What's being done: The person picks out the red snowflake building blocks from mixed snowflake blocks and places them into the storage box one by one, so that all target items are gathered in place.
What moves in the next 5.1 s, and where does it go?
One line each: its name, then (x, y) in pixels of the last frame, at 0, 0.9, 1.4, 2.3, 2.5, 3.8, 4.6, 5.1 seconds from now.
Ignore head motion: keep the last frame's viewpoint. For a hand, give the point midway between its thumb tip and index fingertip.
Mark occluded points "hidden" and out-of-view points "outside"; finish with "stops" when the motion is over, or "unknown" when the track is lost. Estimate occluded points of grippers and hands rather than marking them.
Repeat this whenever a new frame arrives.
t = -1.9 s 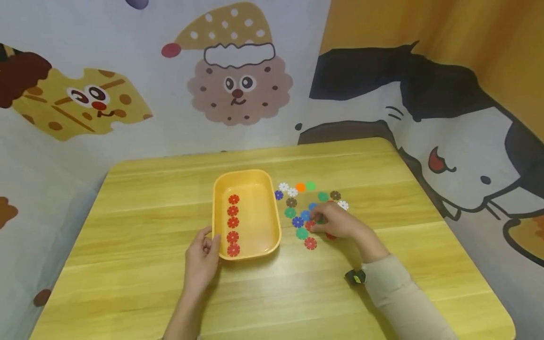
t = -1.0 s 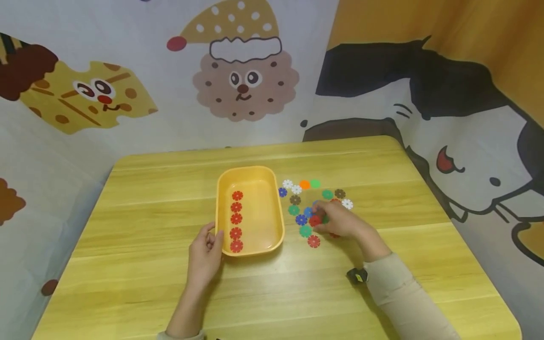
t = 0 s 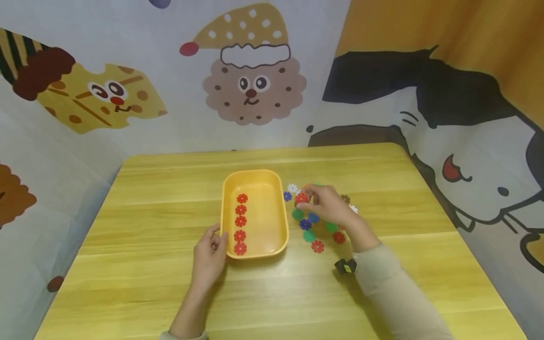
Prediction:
red snowflake block: (302, 199) (259, 192) (256, 193) stops
right hand: (300, 201) (257, 193) (255, 196) (260, 185) (268, 183) (305, 191) (332, 200) (339, 209)

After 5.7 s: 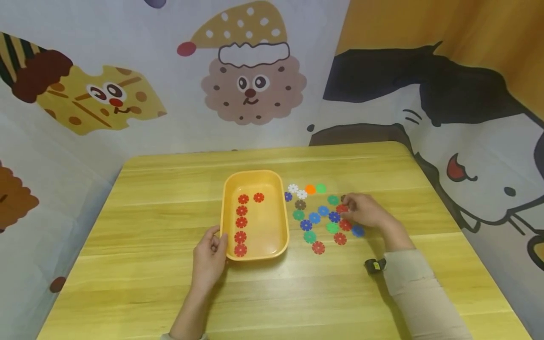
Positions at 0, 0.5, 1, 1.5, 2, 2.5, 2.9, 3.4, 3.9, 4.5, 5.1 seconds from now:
red snowflake block: (342, 209) (343, 207) (336, 203) (313, 195) (290, 195) (271, 195) (258, 198) (256, 205) (259, 210) stops
right hand: (344, 212) (342, 210) (335, 206) (313, 199) (290, 197) (269, 199) (258, 200) (257, 208) (257, 205) (281, 189) (306, 200)

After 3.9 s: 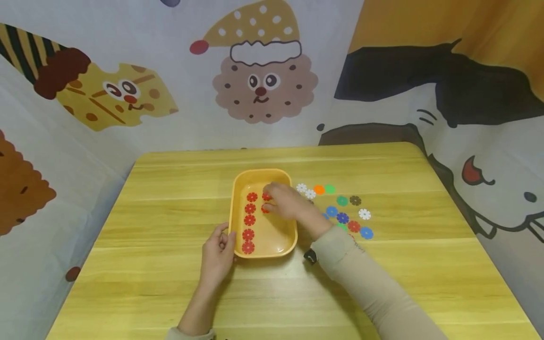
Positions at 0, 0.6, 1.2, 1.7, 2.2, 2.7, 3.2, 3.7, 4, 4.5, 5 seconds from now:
red snowflake block: (325, 248) (325, 248) (325, 248) (325, 248) (325, 248) (330, 243) (330, 241) (330, 236) (330, 237) (314, 213) (301, 207)
right hand: (265, 203) (290, 188) (314, 200) (317, 222) (325, 250) (331, 247) (332, 248) (327, 242) (329, 243) (313, 219) (297, 211)

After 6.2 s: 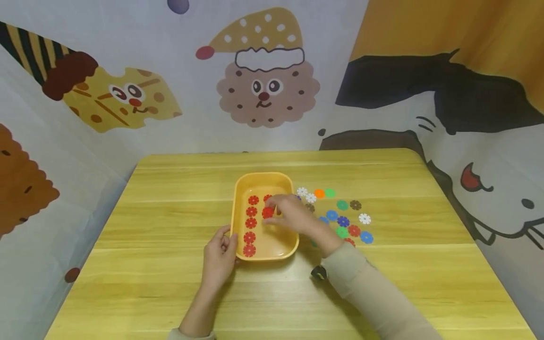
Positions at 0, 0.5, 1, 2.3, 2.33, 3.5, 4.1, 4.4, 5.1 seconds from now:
red snowflake block: (350, 243) (350, 243) (350, 243) (350, 243) (350, 243) (350, 243) (352, 243) (352, 242) (343, 230)
right hand: (265, 216) (266, 221) (273, 205) (333, 219) (334, 219) (349, 248) (352, 247) (350, 248) (337, 236)

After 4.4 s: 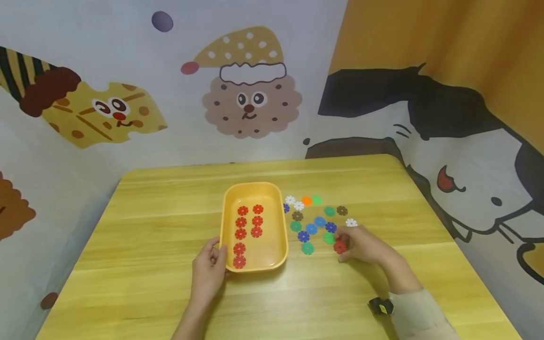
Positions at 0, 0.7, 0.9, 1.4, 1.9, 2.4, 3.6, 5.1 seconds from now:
red snowflake block: (340, 246) (330, 235) (323, 229) (307, 225) (291, 222) (276, 222) (258, 234) (258, 240)
right hand: (339, 253) (326, 242) (319, 235) (302, 229) (287, 227) (272, 225) (256, 241) (301, 216)

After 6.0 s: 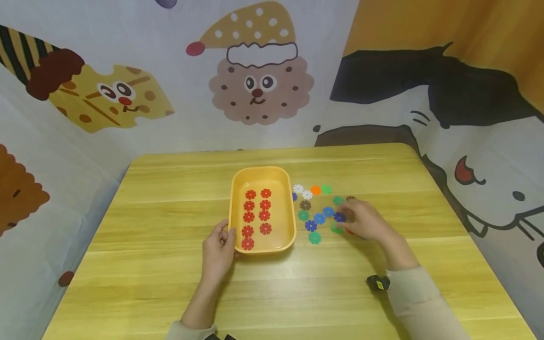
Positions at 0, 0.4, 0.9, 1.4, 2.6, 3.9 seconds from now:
red snowflake block: (350, 230) (350, 230) (351, 226) (351, 224) (313, 208) (266, 232)
right hand: (338, 220) (348, 232) (350, 230) (351, 229) (309, 213) (265, 239)

